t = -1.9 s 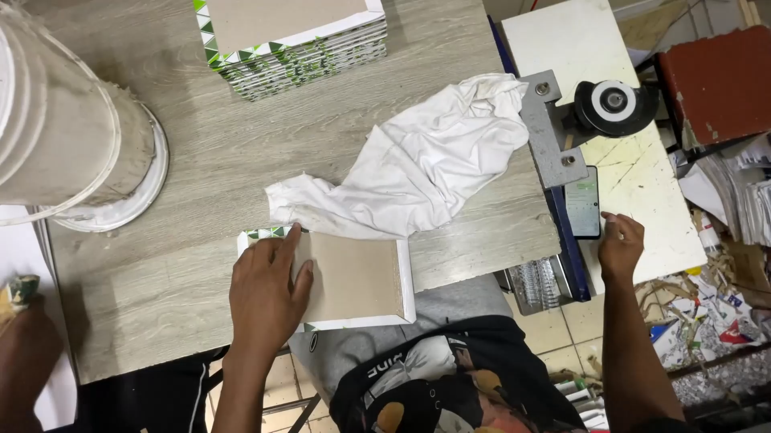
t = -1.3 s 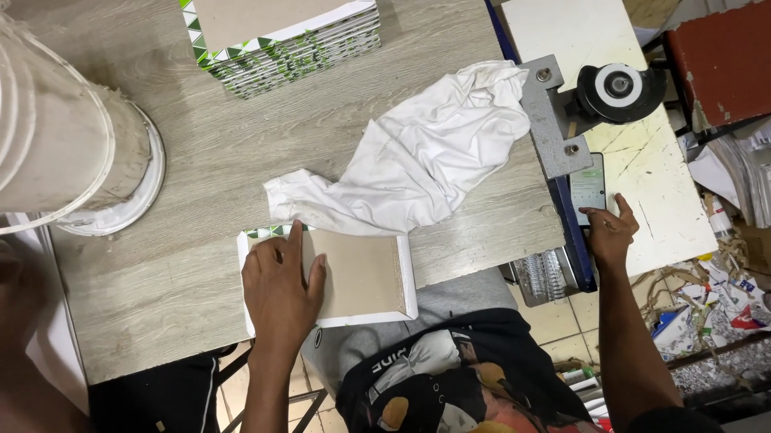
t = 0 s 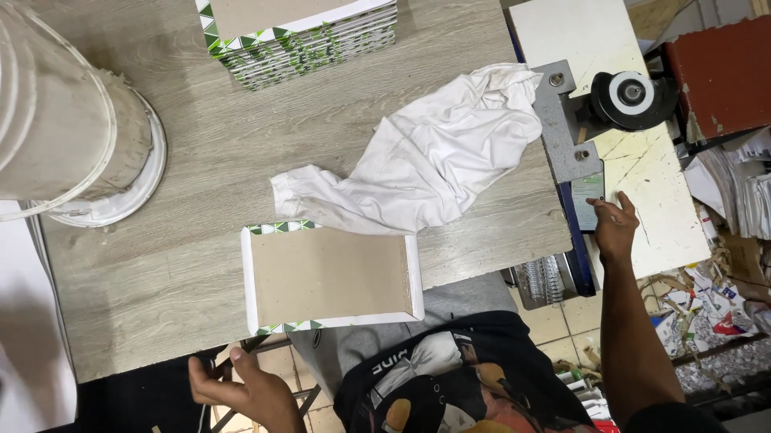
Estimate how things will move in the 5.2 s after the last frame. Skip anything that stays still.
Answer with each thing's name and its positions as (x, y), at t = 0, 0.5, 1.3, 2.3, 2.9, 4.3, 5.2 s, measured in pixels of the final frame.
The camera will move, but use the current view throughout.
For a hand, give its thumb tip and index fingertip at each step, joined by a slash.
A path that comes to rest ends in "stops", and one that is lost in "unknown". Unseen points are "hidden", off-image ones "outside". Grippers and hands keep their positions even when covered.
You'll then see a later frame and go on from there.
cardboard cover with green and white patterned edges: (333, 277) (333, 277) (332, 275) (332, 274) (331, 276) (316, 278) (270, 298)
left hand: (232, 351)/(195, 357) (247, 341)/(276, 336) (265, 324)/(276, 321) (223, 338)/(260, 334) (224, 339)/(261, 344) (318, 324)/(329, 334) (253, 350)/(264, 361)
right hand: (601, 205)/(591, 198) (606, 205)/(596, 198) (610, 208)/(602, 203) (606, 217)/(597, 215) (611, 212)/(604, 211) (610, 203)/(600, 198) (611, 200)/(599, 198)

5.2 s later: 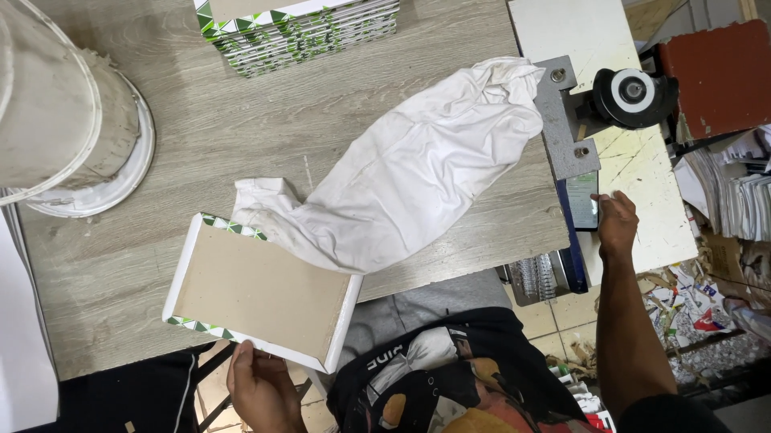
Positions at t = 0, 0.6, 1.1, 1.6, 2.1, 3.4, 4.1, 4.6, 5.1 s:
cardboard cover with green and white patterned edges: (264, 292) (263, 307) (172, 351) (247, 302) (296, 263) (307, 301) (316, 300) (305, 309) (313, 307)
white cloth: (407, 172) (407, 172) (407, 172) (403, 146) (406, 116) stops
left hand: (246, 346)/(257, 357) (237, 350)/(253, 359) (152, 371)/(138, 355) (232, 282)/(243, 259) (281, 237)/(296, 210) (197, 346)/(242, 360) (214, 336)/(241, 325) (188, 333)/(217, 304) (205, 323)/(233, 297)
right hand: (606, 197)/(594, 196) (618, 202)/(611, 193) (428, 300)/(415, 272) (363, 180)/(359, 182) (406, 183)/(403, 153) (343, 221)/(329, 225) (344, 220)/(329, 223) (347, 222)/(348, 245) (344, 227)/(374, 262)

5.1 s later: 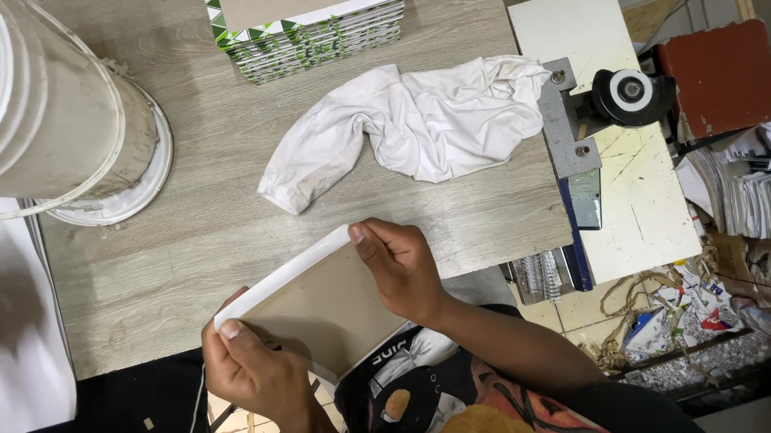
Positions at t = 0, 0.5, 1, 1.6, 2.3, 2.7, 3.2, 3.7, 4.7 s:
cardboard cover with green and white patterned edges: (323, 307) (323, 299) (332, 293) (326, 294) (277, 261) (268, 281) (258, 289) (253, 293) (249, 300)
white cloth: (407, 123) (407, 123) (407, 123) (407, 123) (407, 123) (407, 123) (385, 146) (365, 153) (417, 141)
left hand: (220, 322)/(246, 298) (214, 329)/(235, 289) (247, 307)/(271, 296) (232, 293)/(253, 280) (232, 234)/(208, 203) (259, 237)/(241, 201) (256, 256)/(254, 221) (242, 260)/(246, 233) (259, 266)/(241, 251)
right hand: (352, 230)/(381, 263) (350, 220)/(376, 256) (363, 217)/(360, 253) (364, 206)/(356, 232) (292, 171)/(278, 174) (277, 247)/(288, 196) (286, 220)/(280, 218) (251, 216)/(248, 216) (329, 211)/(326, 216)

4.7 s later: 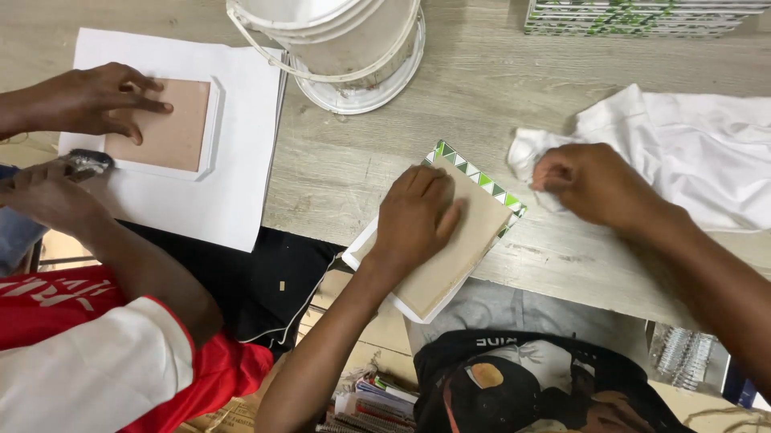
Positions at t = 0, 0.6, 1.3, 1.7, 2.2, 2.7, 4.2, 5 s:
cardboard cover with green and white patterned edges: (436, 232) (493, 235) (559, 229) (553, 232) (553, 242) (545, 233) (541, 255) (547, 254)
white cloth: (657, 154) (674, 143) (674, 143) (674, 143) (647, 141) (699, 157) (769, 136) outside
left hand: (463, 207)/(448, 185) (498, 207)/(463, 170) (524, 211)/(508, 161) (520, 210)/(538, 163) (509, 204)/(535, 175) (504, 200)/(540, 162) (562, 276)/(586, 206) (576, 245)/(583, 213)
right hand: (544, 186)/(537, 189) (511, 220)/(532, 177) (522, 211)/(524, 168) (544, 226)/(569, 193) (518, 152)/(508, 155) (571, 198)/(569, 196) (580, 270)/(601, 225) (657, 188)/(650, 166)

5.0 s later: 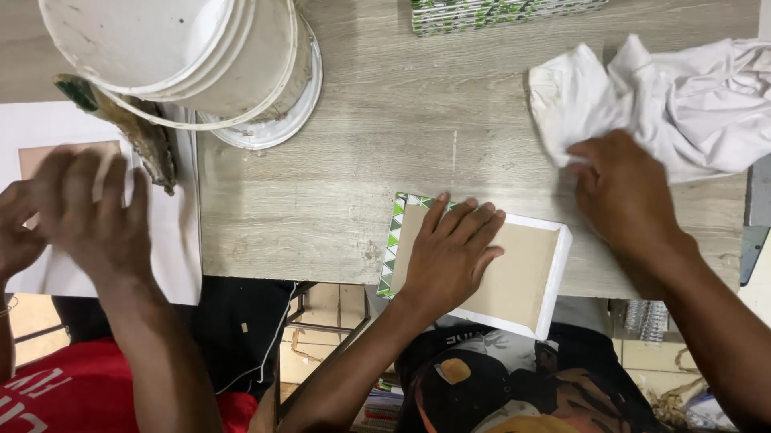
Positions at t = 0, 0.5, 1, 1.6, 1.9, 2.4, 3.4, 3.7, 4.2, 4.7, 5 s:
cardboard cover with green and white patterned edges: (476, 262) (470, 266) (460, 270) (468, 272) (460, 254) (483, 262) (507, 333) (499, 336) (506, 341) (495, 338) (490, 341)
white cloth: (657, 111) (589, 147) (566, 164) (597, 154) (627, 164) stops
left hand: (501, 248)/(501, 217) (480, 247)/(442, 198) (464, 244)/(419, 197) (446, 235)/(432, 221) (442, 236)/(417, 205) (463, 245)/(433, 206) (412, 286)/(428, 306) (420, 293)/(436, 294) (423, 305)/(432, 338) (427, 302)/(436, 331) (417, 300)/(427, 331)
right hand: (563, 182)/(555, 159) (512, 224)/(507, 228) (523, 237)/(515, 234) (535, 234)/(530, 238) (594, 241)/(598, 184) (523, 311)/(491, 331) (587, 296)/(585, 330) (581, 278)/(560, 295) (552, 265)/(538, 268) (547, 268)/(555, 298) (550, 271)/(546, 290)

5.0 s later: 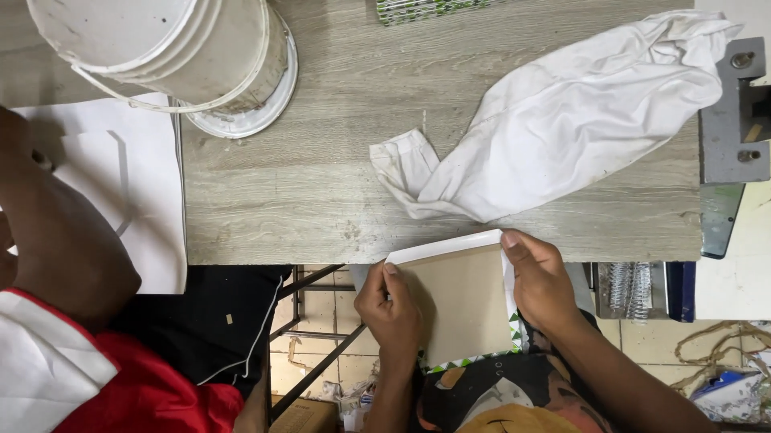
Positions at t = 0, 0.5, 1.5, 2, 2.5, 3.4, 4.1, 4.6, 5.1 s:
cardboard cover with green and white patterned edges: (458, 303) (457, 304) (403, 205) (386, 225) (369, 220) (373, 222) (377, 220) (374, 227) (399, 229)
white cloth: (564, 124) (564, 124) (564, 124) (564, 124) (458, 121) (366, 86) (361, 94) (465, 133) (477, 107)
left hand: (386, 268)/(398, 297) (387, 274)/(396, 264) (390, 169)/(369, 129) (384, 190)/(411, 157) (377, 180)/(393, 165) (375, 183)/(389, 178) (376, 184)/(393, 181) (273, 221)/(284, 202) (321, 269)/(339, 276)
right hand: (511, 233)/(510, 253) (520, 233)/(508, 271) (447, 130)/(437, 126) (494, 158)/(493, 147) (451, 196)/(452, 208) (385, 153)/(391, 152) (400, 163)/(415, 167) (525, 180)/(535, 179) unknown

